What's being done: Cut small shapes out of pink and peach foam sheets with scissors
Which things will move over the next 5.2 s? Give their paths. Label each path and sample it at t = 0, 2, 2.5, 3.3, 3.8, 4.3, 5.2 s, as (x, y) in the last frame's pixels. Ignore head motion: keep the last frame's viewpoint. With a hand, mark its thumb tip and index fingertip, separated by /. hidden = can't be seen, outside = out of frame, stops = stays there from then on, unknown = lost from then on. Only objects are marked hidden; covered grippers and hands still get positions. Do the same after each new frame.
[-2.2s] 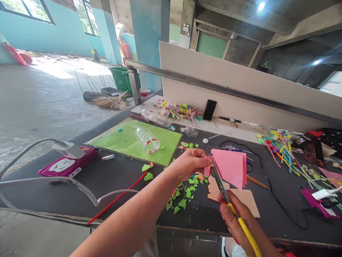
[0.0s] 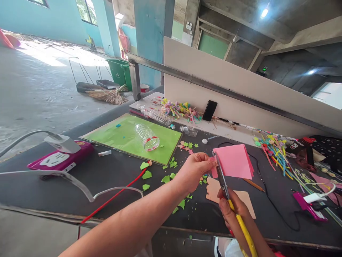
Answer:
scissors with yellow and red handles: hidden (228, 199) (228, 200) (238, 204) (249, 195) (247, 195) (252, 191)
layered pink foam sheets: (234, 161) (231, 156) (230, 156) (212, 156) (196, 157) stops
small pink foam piece: hidden hidden hidden (210, 167) (224, 193) (226, 197) (228, 189)
left hand: (220, 162)/(211, 166) (218, 162)/(211, 167) (219, 162)/(211, 167) (217, 162)/(211, 163) (230, 190)/(227, 191) (234, 197)/(228, 199) (233, 182)/(227, 186)

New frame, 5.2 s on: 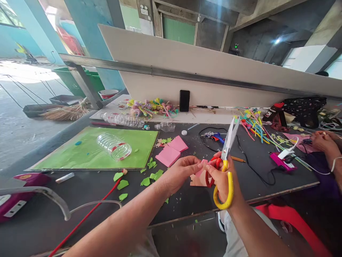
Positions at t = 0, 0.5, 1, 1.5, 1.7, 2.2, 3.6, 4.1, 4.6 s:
scissors with yellow and red handles: (223, 166) (221, 166) (220, 167) (223, 165) (222, 165) (223, 164) (201, 180) (199, 180) (198, 180)
small pink foam piece: (201, 172) (199, 171) (200, 171) (204, 169) (203, 165) (203, 160) (172, 140) (177, 146) (177, 147)
left hand: (203, 165)/(201, 170) (201, 167)/(197, 169) (202, 171)/(199, 172) (204, 165)/(203, 167) (207, 170)/(204, 167) (207, 162)/(204, 165) (174, 139)/(176, 140) (181, 146)/(183, 147) (182, 146)/(184, 148)
right hand: (207, 163)/(215, 157) (211, 160)/(213, 156) (206, 165)/(210, 159) (209, 163)/(215, 157) (208, 162)/(215, 156) (209, 159)/(217, 155) (199, 181)/(192, 184) (193, 180)/(190, 180) (191, 178)/(189, 180)

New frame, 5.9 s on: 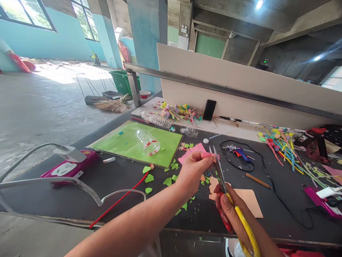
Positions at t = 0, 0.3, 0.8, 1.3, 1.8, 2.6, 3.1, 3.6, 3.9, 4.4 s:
scissors with yellow and red handles: (227, 195) (227, 194) (225, 194) (226, 194) (224, 194) (224, 193) (223, 193) (223, 193) (226, 197) (244, 192)
small pink foam piece: (210, 156) (209, 156) (209, 156) (209, 155) (207, 156) (207, 157) (207, 157) (206, 156) (205, 151) (186, 131)
left hand: (214, 157)/(215, 159) (214, 158)/(215, 159) (213, 156)/(214, 158) (214, 156)/(214, 158) (212, 158)/(213, 158) (212, 157)/(213, 159) (212, 158)/(213, 160) (212, 158)/(212, 160) (206, 150)/(208, 152) (187, 131)/(187, 132)
right hand: (221, 190)/(215, 192) (220, 190)/(214, 193) (217, 189)/(213, 192) (224, 191)/(214, 189) (222, 192)/(213, 191) (223, 191)/(211, 192) (221, 189)/(212, 191) (219, 190)/(212, 186) (222, 194)/(213, 186) (234, 186)/(231, 176)

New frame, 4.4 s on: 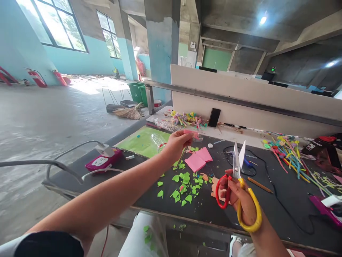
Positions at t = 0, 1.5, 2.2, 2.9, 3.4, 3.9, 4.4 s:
scissors with yellow and red handles: (238, 186) (229, 183) (229, 179) (233, 181) stops
small pink foam piece: (192, 134) (205, 150) (214, 173) (215, 174) stops
left hand: (193, 134)/(193, 136) (206, 151)/(205, 155) (217, 175)/(212, 178) (219, 174)/(217, 179) (217, 173)/(220, 181) (221, 177)/(223, 181) (221, 176)/(223, 182)
right hand: (230, 180)/(228, 173) (220, 178)/(223, 169) (216, 178)/(223, 169) (220, 178)/(225, 171) (222, 174)/(229, 171) stops

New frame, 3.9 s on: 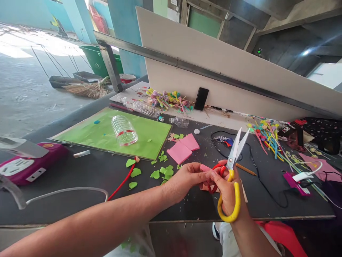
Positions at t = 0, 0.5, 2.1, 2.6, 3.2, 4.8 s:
scissors with yellow and red handles: (229, 173) (228, 174) hidden (220, 213) (221, 211) (214, 187)
small pink foam piece: (206, 171) (205, 170) (184, 165) (189, 177) (190, 174) (204, 187)
left hand: (212, 174)/(213, 177) (212, 172)/(213, 178) (186, 169)/(189, 169) (192, 181)/(194, 180) (191, 178)/(195, 176) (201, 192)/(202, 192)

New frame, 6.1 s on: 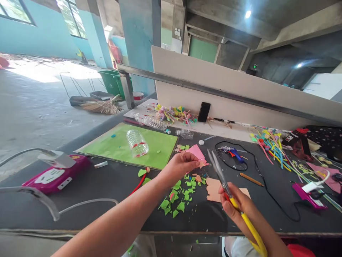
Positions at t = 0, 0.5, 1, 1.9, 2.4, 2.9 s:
scissors with yellow and red handles: (229, 195) (230, 201) (230, 202) (228, 202) (225, 202) (223, 200)
small pink foam piece: (203, 163) (200, 158) (200, 158) (204, 168) stops
left hand: (202, 162)/(200, 166) (197, 158)/(196, 161) (197, 159)/(195, 162) (203, 168)/(201, 170) stops
right hand: (223, 198)/(220, 194) (221, 205)/(221, 203) (221, 205)/(220, 204) (220, 205)/(217, 200) (217, 203)/(214, 199) (215, 200)/(215, 202)

